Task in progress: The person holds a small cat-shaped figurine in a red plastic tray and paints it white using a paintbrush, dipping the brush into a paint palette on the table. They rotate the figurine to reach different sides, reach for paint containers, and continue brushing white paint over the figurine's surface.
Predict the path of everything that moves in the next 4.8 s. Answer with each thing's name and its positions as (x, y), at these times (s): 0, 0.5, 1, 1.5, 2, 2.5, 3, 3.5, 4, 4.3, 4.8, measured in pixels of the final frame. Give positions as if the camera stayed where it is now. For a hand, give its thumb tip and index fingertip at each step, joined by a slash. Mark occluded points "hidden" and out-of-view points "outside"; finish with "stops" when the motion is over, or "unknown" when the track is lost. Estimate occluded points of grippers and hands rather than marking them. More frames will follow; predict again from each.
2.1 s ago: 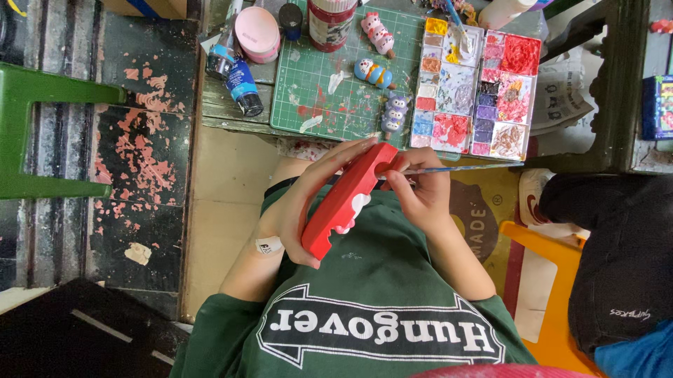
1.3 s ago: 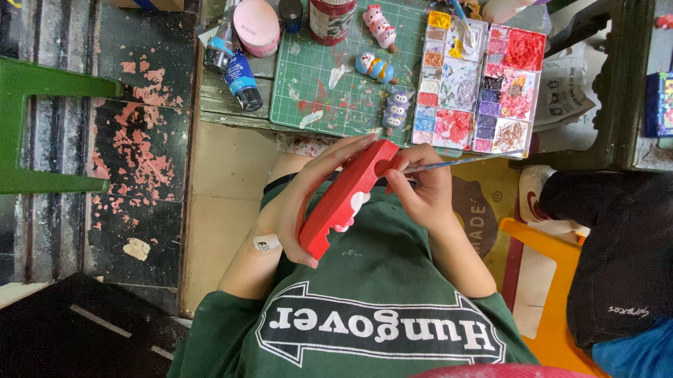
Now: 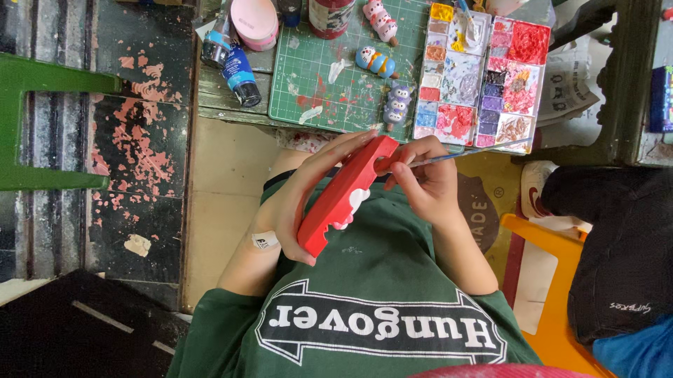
red tray with white cat figurine: (345, 196) (345, 196) (346, 195) (347, 196) (346, 195) (323, 187) (316, 179) (306, 165) (306, 167) (305, 165) (306, 171)
thin blue paintbrush: (452, 156) (458, 151) (455, 165) (455, 164) (455, 162) (457, 168) (462, 166) (428, 216) (423, 213) (421, 214) (425, 221)
left hand: (312, 267)/(362, 147) (312, 266)/(362, 147) (315, 265)/(362, 144) (318, 266)/(362, 145) (318, 266)/(363, 145) (296, 235)/(359, 125) (304, 208)/(347, 110) (298, 161)/(290, 99) (323, 233)/(282, 114) (325, 232)/(278, 111) (339, 238)/(270, 114)
right hand: (398, 164)/(405, 159) (412, 156)/(417, 152) (394, 170)/(402, 163) (392, 171)/(400, 164) (394, 167)/(401, 160) (412, 167)/(422, 162) (426, 159)/(436, 158) (389, 213)/(403, 206) (381, 205)/(393, 201) (376, 205)/(388, 202) (374, 207)/(387, 208)

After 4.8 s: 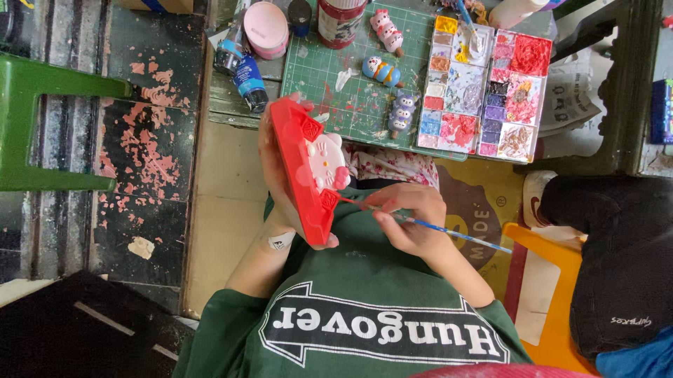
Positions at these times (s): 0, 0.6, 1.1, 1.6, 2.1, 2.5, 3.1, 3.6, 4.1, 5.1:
red tray with white cat figurine: (307, 170) (300, 172) (289, 136) (321, 138) (324, 140) (322, 141) (313, 139) (307, 140) (309, 143) (312, 145)
thin blue paintbrush: (425, 224) (488, 186) (473, 176) (416, 191) (425, 192) (411, 194) (410, 198) (434, 184) (428, 195) (428, 198)
left hand: (338, 239)/(273, 111) (362, 212)/(235, 142) (216, 132)/(291, 105) (251, 142)/(319, 102) (257, 145)/(325, 103) (256, 148)/(315, 108) (249, 151)/(295, 111) (239, 151)/(307, 103) (239, 148)/(299, 107) (244, 152)/(303, 109)
right hand: (374, 209)/(387, 210) (444, 168)/(454, 164) (437, 164)/(443, 159) (372, 183)/(383, 180) (374, 177)/(386, 175) (360, 178)/(370, 176) (362, 178)/(374, 176) (393, 159)/(399, 155) (387, 165)/(394, 161) (388, 170)/(399, 171)

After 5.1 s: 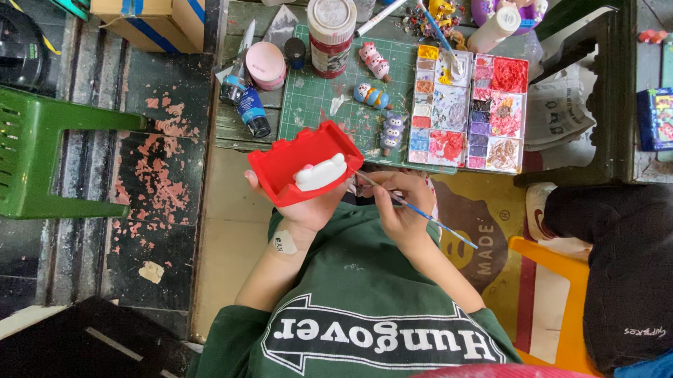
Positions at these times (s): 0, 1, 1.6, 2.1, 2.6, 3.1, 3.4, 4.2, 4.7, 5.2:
red tray with white cat figurine: (306, 164) (304, 161) (303, 165) (297, 163) (297, 162) (295, 160) (294, 159) (293, 155) (291, 158) (306, 160)
thin blue paintbrush: (415, 209) (410, 219) (421, 208) (409, 223) (403, 223) (400, 222) (400, 221) (406, 209) (425, 190) (456, 181)
left hand: (243, 173)/(297, 132) (240, 171)/(287, 132) (253, 171)/(303, 131) (234, 180)/(320, 123) (233, 180)/(317, 122) (232, 178)/(314, 120) (231, 177)/(312, 119) (230, 168)/(295, 120) (229, 182)/(294, 119) (351, 184)/(255, 135)
right hand: (378, 184)/(387, 185) (365, 193)/(374, 193) (385, 180)/(394, 181) (369, 196)/(380, 193) (365, 195)/(376, 191) (361, 193)/(372, 187) (361, 193)/(371, 188) (371, 184)/(380, 179) (389, 167)/(395, 164) (426, 159)/(432, 156)

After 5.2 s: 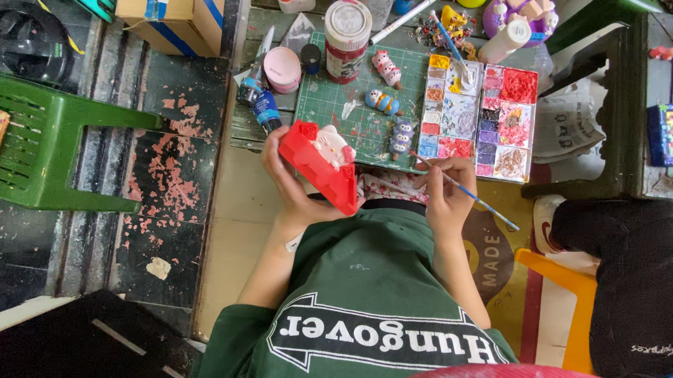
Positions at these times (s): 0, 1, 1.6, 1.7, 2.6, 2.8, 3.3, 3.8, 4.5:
red tray with white cat figurine: (320, 166) (356, 167) (346, 176) (345, 176) (332, 164) (330, 163) (326, 163) (322, 157) (328, 174)
thin blue paintbrush: (465, 191) (421, 206) (414, 207) (413, 206) (423, 201) (428, 198) (479, 200) (505, 186) (488, 182)
left hand: (361, 190)/(273, 141) (335, 208)/(294, 131) (288, 158)/(365, 154) (287, 158)/(365, 153) (280, 159)/(343, 143) (283, 159)/(341, 144) (277, 159)/(336, 141) (263, 152)/(336, 127) (267, 154)/(355, 149)
right hand: (435, 169)/(441, 166) (390, 200)/(405, 180) (383, 209)/(396, 182) (382, 210)/(395, 182) (397, 176)/(411, 168) (414, 168)/(413, 164) (453, 171)/(438, 165) (482, 163)/(487, 164) (465, 168)/(464, 165)

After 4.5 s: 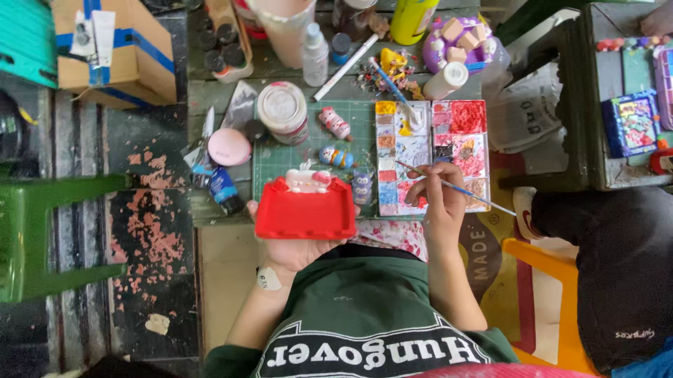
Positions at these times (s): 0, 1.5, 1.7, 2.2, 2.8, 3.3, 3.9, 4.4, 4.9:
red tray with white cat figurine: (305, 208) (321, 199) (325, 198) (339, 215) (331, 215) (334, 215) (329, 211) (329, 209) (296, 214)
thin blue paintbrush: (455, 188) (492, 201) (497, 201) (461, 201) (457, 205) (456, 212) (488, 186) (501, 178) (482, 151)
left hand: (242, 201)/(327, 178) (262, 182)/(342, 169) (260, 189)/(331, 165) (281, 218)/(346, 198) (273, 218)/(348, 189) (287, 227)/(343, 192) (275, 214)/(339, 195) (276, 214)/(342, 193) (235, 206)/(310, 183)
right hand: (433, 177)/(432, 174) (467, 186)/(471, 185) (465, 184)/(468, 185) (438, 194)/(441, 192) (439, 200)/(439, 202) (426, 203)/(432, 200) (458, 172)/(463, 170) (479, 171)/(478, 177) (475, 141)/(470, 142)

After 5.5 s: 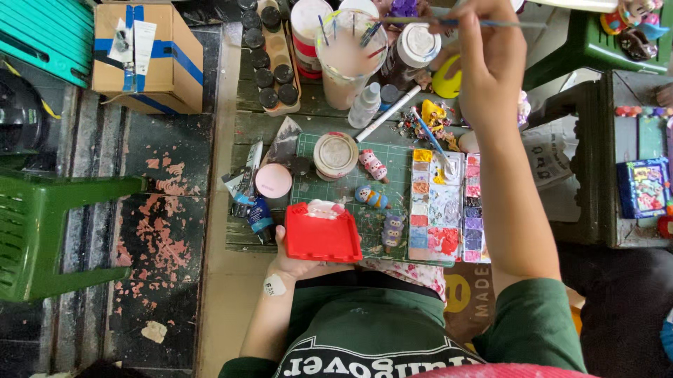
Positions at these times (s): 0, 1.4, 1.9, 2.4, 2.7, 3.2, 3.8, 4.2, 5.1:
red tray with white cat figurine: (322, 232) (309, 248) (305, 248) (306, 247) (315, 241) (334, 229) (348, 230) (346, 230) (298, 240)
thin blue paintbrush: (454, 22) (364, 52) (348, 45) hidden hidden hidden hidden hidden hidden
small black-capped bottle: hidden hidden hidden hidden hidden outside hidden hidden (406, 181)
left hand: (273, 227)/(326, 209) (259, 240)/(313, 220) (256, 238)/(309, 217) (257, 239)/(302, 223) (267, 228)/(314, 216) (287, 215)/(336, 200) (303, 215)/(355, 206) (303, 219)/(346, 211) (248, 239)/(277, 237)
right hand: (465, 21)/(462, 22) (382, 34)/(384, 49) (365, 71)/(367, 67) unknown

